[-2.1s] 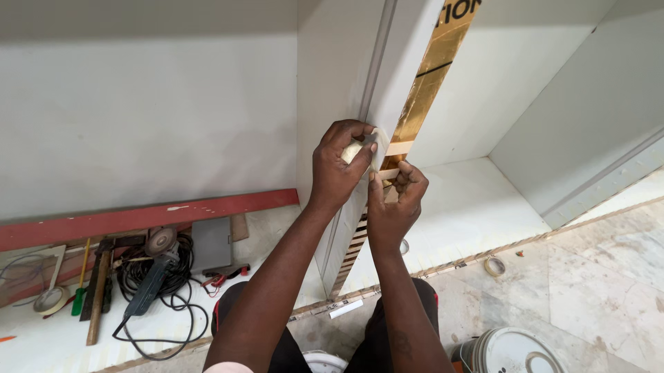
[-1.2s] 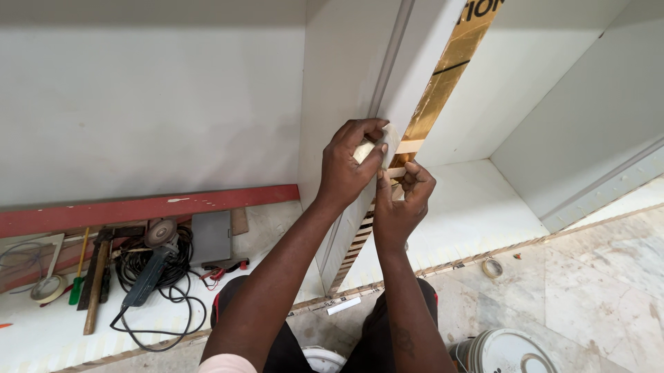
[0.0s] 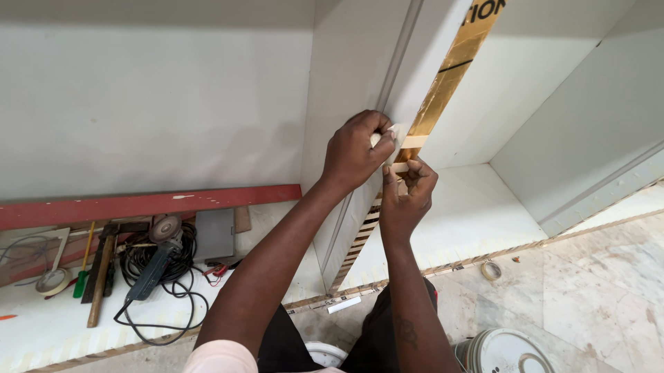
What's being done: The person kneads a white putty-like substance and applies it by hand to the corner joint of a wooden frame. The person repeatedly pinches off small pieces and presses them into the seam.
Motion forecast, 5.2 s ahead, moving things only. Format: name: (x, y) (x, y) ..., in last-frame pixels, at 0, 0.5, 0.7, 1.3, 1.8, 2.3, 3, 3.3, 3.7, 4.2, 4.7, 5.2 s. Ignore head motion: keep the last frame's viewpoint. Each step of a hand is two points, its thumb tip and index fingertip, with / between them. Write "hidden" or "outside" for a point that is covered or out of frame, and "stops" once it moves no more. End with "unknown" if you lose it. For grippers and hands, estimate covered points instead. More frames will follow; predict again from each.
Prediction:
ball of cream masking tape: (373, 142) (368, 163) (368, 163) (368, 182) (387, 210) (399, 222) (403, 229) (388, 230) (378, 217) (373, 217) (377, 222) (399, 230)
strip of masking tape: (412, 141) (404, 142) (402, 142) (427, 154) (436, 148) (447, 168) (438, 185) (438, 189) (407, 230) (407, 227) (406, 230) (431, 229)
left hand: (388, 136)/(383, 134) (382, 161)/(375, 159) (382, 160)/(377, 157) (388, 158)/(389, 153) (407, 193)/(408, 183) (425, 209)/(431, 177) (423, 232)/(422, 188) (391, 192)/(399, 191) (365, 175)/(386, 176) (348, 173)/(377, 185) (351, 176)/(392, 192) (404, 251)/(407, 202)
right hand: (387, 169)/(409, 165) (385, 156)/(412, 147) (387, 143)/(405, 147) (423, 151)/(425, 157) (444, 152)/(441, 155) (458, 168)/(454, 163) (437, 182)/(436, 175) (440, 187)/(444, 181) (393, 222)/(397, 209) (398, 229)/(399, 210) (360, 250)/(396, 203) (408, 252)/(417, 213)

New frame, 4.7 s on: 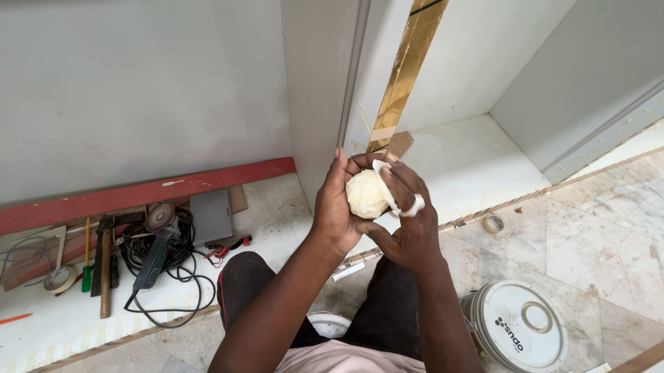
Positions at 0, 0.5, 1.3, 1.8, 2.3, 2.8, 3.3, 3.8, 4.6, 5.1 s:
ball of cream masking tape: (367, 194) (389, 201) (383, 221) (381, 219) (378, 225) (374, 218) (400, 205) (372, 227) (334, 137) (340, 128)
strip of masking tape: (397, 199) (424, 194) (403, 187) (370, 179) hidden hidden hidden hidden hidden hidden
left hand: (334, 149)/(380, 160) (394, 222)/(395, 169) (387, 268)/(384, 175) (390, 263)/(389, 187) (384, 266)/(380, 192) (372, 232)/(376, 212) (372, 222)/(370, 180) (393, 237)/(389, 204) (350, 126)/(352, 102) (350, 122)/(349, 120)
right hand: (353, 225)/(384, 172) (401, 222)/(407, 179) (411, 242)/(398, 208) (402, 240)/(393, 227) (386, 255)/(382, 230) (366, 244)/(368, 222) (444, 199)/(400, 177) (403, 224)/(386, 210) (373, 207)/(374, 197) (374, 208)/(371, 201)

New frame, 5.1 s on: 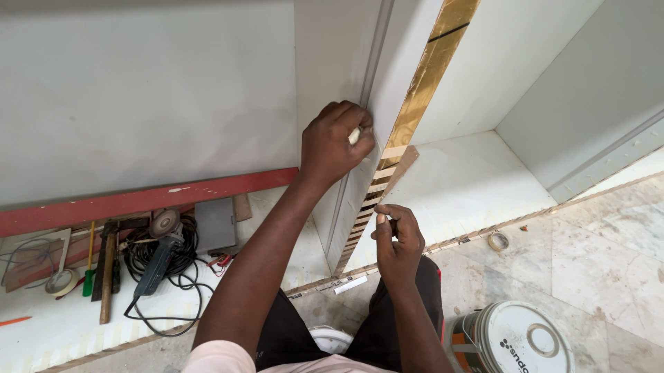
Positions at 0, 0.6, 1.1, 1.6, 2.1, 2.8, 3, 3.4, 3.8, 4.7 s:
ball of cream masking tape: (354, 136) (352, 166) (358, 180) (363, 224) (354, 221) (353, 217) (352, 213) (358, 221) (368, 224) (347, 229)
strip of masking tape: (393, 152) (397, 149) (393, 157) (428, 141) (447, 153) (400, 205) (393, 221) (386, 233) (393, 239) hidden
left hand: (364, 130)/(363, 129) (368, 172)/(360, 168) (374, 175)/(371, 174) (361, 190)/(366, 195) (342, 181)/(363, 181) (343, 182)/(358, 178) (342, 179)/(353, 176) (351, 185)/(360, 181) (342, 179)/(381, 179) (334, 208)/(350, 210)
right hand: (382, 216)/(379, 209) (371, 178)/(399, 160) (382, 153)/(390, 157) (417, 133)/(418, 137) (452, 150)/(452, 150) (400, 200)/(397, 192) (378, 217)/(375, 206) (352, 245)/(367, 193) (350, 253)/(377, 192) (345, 263)/(359, 207)

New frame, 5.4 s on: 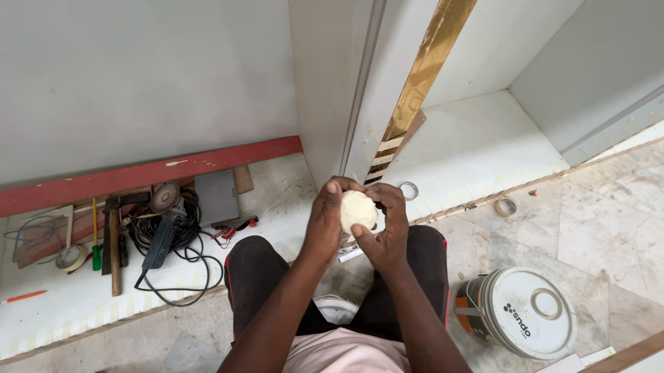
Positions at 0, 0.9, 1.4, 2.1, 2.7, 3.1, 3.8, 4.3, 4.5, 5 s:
ball of cream masking tape: (358, 212) (341, 156) (347, 174) (341, 200) (357, 202) (354, 194) (367, 200) (362, 206) (360, 210) (327, 168)
strip of masking tape: (390, 144) (385, 147) (386, 142) (402, 146) (428, 138) (406, 182) (413, 209) (382, 191) hidden hidden
left hand: (328, 182)/(358, 191) (354, 149)/(352, 148) (360, 168)/(356, 165) (343, 184)/(340, 175) (353, 204)/(359, 173) (357, 208)/(351, 164) (380, 226)/(367, 165) (378, 223)/(366, 172) (377, 229)/(368, 176) (343, 162)/(342, 157)
right hand: (353, 225)/(372, 194) (381, 196)/(383, 187) (361, 162)/(378, 150) (389, 145)/(389, 151) (421, 136)/(422, 140) (396, 188)/(404, 196) (368, 225)/(375, 193) (369, 222)/(360, 203) (372, 216)/(360, 205) (391, 201)/(384, 185)

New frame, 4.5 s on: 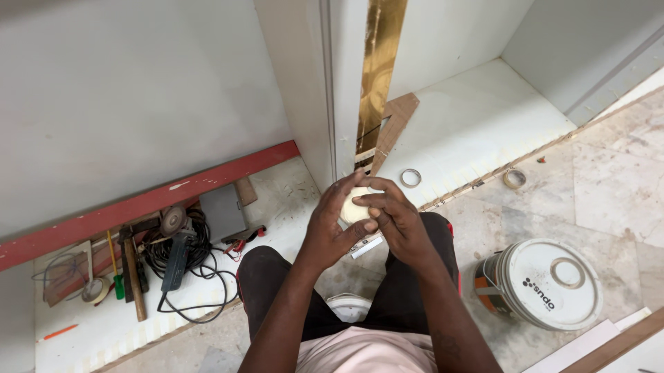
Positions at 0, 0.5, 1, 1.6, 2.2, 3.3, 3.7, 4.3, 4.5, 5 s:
ball of cream masking tape: (358, 207) (320, 169) (329, 163) (353, 191) (356, 212) (354, 207) (347, 212) (351, 222) (351, 222) (337, 186)
strip of masking tape: (364, 155) (364, 155) (364, 155) (369, 171) (410, 142) (398, 211) (373, 208) hidden hidden hidden
left hand: (378, 223)/(360, 172) (334, 160)/(333, 155) (341, 159)/(339, 154) (366, 191)/(360, 188) (344, 196)/(351, 188) (373, 226)/(353, 177) (352, 220)/(349, 176) (349, 214)/(356, 195) (345, 207)/(353, 193) (343, 170)/(339, 157)
right hand: (370, 211)/(357, 201) (387, 193)/(379, 178) (376, 194)/(373, 184) (364, 172)/(376, 160) (410, 135)/(405, 133) (375, 197)/(374, 189) (356, 241)/(355, 198) (359, 220)/(347, 201) (348, 233)/(344, 194) (361, 209)/(365, 185)

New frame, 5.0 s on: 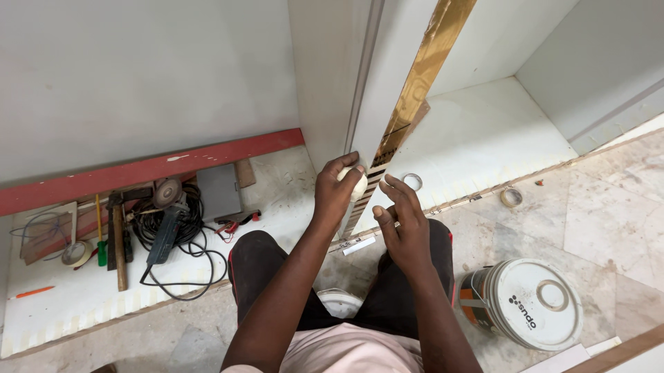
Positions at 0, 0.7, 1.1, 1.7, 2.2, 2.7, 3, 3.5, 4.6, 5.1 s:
ball of cream masking tape: (352, 182) (346, 167) (348, 167) (346, 163) (349, 163) (347, 184) (355, 189) (359, 205) (356, 208) (359, 213)
strip of masking tape: (378, 169) (378, 169) (378, 169) (378, 169) (378, 169) (375, 168) (376, 172) (401, 160) (371, 195) hidden
left hand: (360, 167)/(357, 155) (360, 166)/(354, 145) (362, 163)/(357, 149) (357, 160)/(355, 150) (359, 163)/(358, 157) (361, 187)/(355, 183) (367, 189)/(361, 188) (367, 205)/(360, 186) (356, 218)/(355, 178) (358, 216)/(362, 184)
right hand: (375, 208)/(383, 185) (381, 203)/(387, 185) (380, 203)/(385, 185) (381, 202)/(386, 185) (375, 206)/(379, 189) (364, 193)/(383, 170) (370, 183)/(376, 175) (404, 157)/(405, 159) (371, 219)/(373, 202) (356, 236)/(368, 196)

